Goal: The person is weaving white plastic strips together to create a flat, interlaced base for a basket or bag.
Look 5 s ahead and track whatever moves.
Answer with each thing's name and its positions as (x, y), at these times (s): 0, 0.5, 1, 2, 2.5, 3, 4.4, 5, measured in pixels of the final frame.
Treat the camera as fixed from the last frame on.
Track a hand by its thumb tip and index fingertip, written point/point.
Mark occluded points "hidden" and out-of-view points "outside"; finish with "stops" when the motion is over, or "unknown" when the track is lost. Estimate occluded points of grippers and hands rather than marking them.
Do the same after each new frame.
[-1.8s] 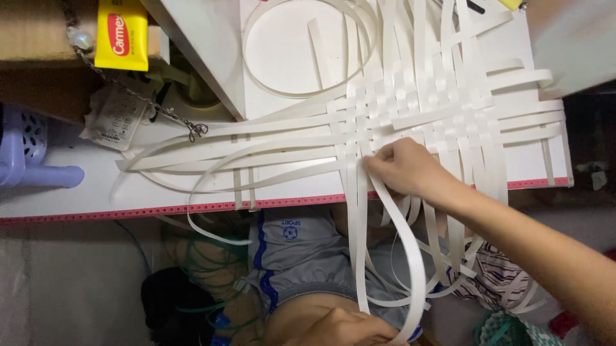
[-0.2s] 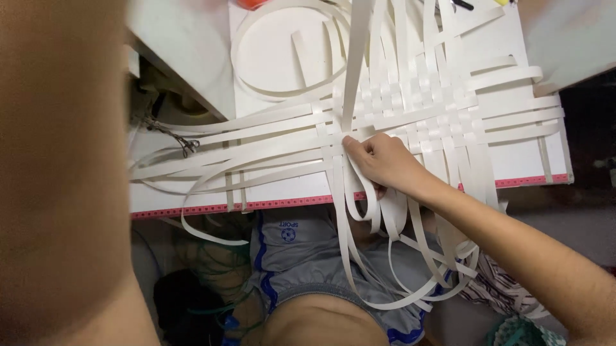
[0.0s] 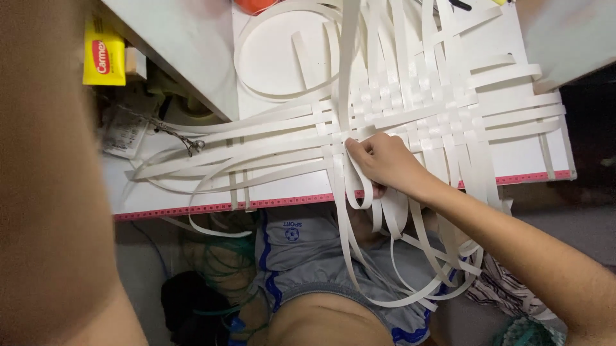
long curled white plastic strip: (347, 58) (321, 46) (311, 43) (198, 32) (198, 32) (198, 32) (286, 100) (302, 97)
left hand: (324, 6)/outside (317, 155)/(319, 141) (326, 176)/(336, 157) (321, 157)/(338, 150) (352, 157)/(346, 125) (352, 151)/(344, 127) (352, 159)/(351, 142) (344, 166)/(350, 140)
right hand: (352, 141)/(364, 176) (364, 127)/(363, 143) (332, 91)/(341, 96) (378, 122)/(373, 107) (360, 153)/(355, 124) (362, 147)/(351, 125) (331, 99)/(341, 102) (329, 100)/(344, 99)

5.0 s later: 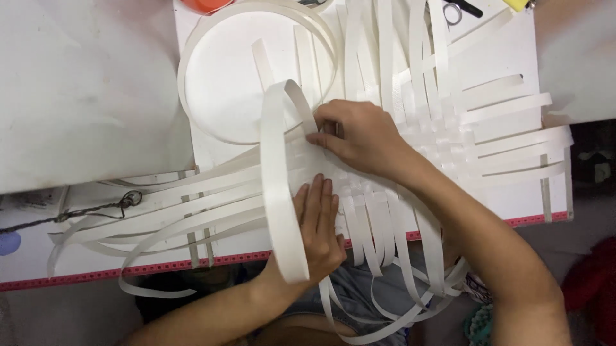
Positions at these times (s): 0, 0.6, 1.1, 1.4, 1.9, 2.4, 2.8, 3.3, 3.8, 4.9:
long curled white plastic strip: (274, 168) (232, 191) (243, 184) (247, 172) (504, 119) stops
left hand: (330, 225)/(337, 193) (362, 238)/(340, 203) (353, 238)/(334, 199) (348, 236)/(332, 194) (348, 236)/(345, 200) (318, 178)/(327, 150) (341, 167)/(330, 143) (334, 166)/(336, 131) (328, 167)/(336, 130) (340, 145)/(357, 98)
right hand: (310, 137)/(329, 137) (311, 121)/(319, 130) (308, 114)/(312, 121) (308, 110)/(322, 120) (377, 176)/(378, 136) (423, 144)/(419, 131) (474, 82)/(471, 54) (453, 103)/(459, 105) (448, 127)/(453, 116) (357, 218)/(333, 203)

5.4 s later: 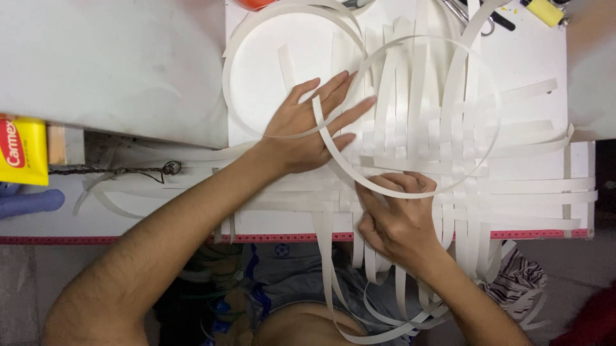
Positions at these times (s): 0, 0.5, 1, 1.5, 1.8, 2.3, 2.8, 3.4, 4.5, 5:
left hand: (353, 134)/(372, 100) (356, 134)/(379, 103) (382, 127)/(378, 95) (379, 116)/(389, 85) (382, 122)/(387, 86) (383, 123)/(386, 70) (386, 124)/(385, 68) (383, 124)/(382, 70) (385, 123)/(381, 69) (385, 119)/(401, 88)
right hand: (371, 206)/(353, 184) (383, 209)/(368, 185) (386, 206)/(372, 177) (384, 199)/(372, 181) (386, 200)/(371, 179) (374, 202)/(363, 170) (374, 201)/(363, 173) (372, 185)/(372, 154) (398, 187)/(401, 156) (398, 186)/(393, 156)

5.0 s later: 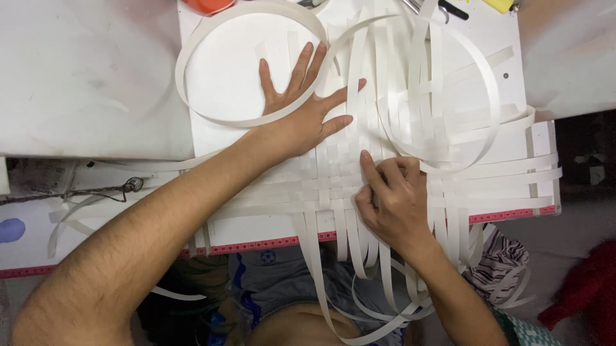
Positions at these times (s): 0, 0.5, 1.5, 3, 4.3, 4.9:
left hand: (351, 116)/(364, 84) (351, 116)/(362, 82) (356, 113)/(346, 97) (355, 113)/(351, 91) (354, 113)/(355, 96) (355, 112)/(360, 90)
right hand: (371, 181)/(362, 152) (352, 167)/(351, 138) (363, 156)/(362, 129) (338, 191)/(320, 169) (328, 182)/(313, 163) (326, 205)/(311, 190)

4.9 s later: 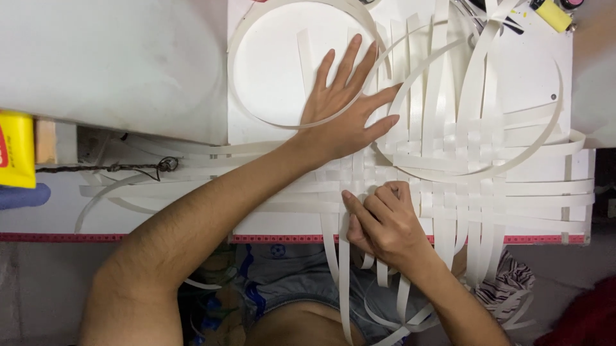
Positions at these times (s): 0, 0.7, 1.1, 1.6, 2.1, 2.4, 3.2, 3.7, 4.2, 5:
left hand: (397, 117)/(403, 95) (396, 117)/(403, 95) (395, 116)/(403, 91) (395, 116)/(402, 94) (404, 124)/(395, 101) (409, 126)/(394, 100) (407, 126)/(390, 101) (410, 126)/(398, 99) (410, 126)/(396, 100) (410, 125)/(404, 93)
right hand: (356, 208)/(344, 192) (331, 201)/(322, 179) (342, 194)/(328, 174) (395, 198)/(383, 183) (404, 219)/(411, 194) (408, 220)/(409, 198) (375, 221)/(373, 195) (478, 233)/(471, 216) (478, 229)/(471, 214) (472, 228)/(474, 206)

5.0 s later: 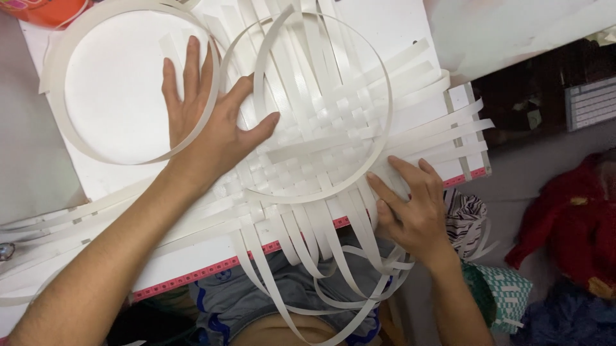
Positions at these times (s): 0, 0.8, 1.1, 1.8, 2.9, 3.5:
white plastic strip: hidden (386, 204) (406, 219) (398, 207) (404, 205) (449, 267)
right hand: (378, 199)/(373, 177) (403, 224)/(393, 203) (440, 262)/(415, 222) (416, 211)/(385, 209) (406, 220)/(403, 218) (419, 275)/(415, 257)

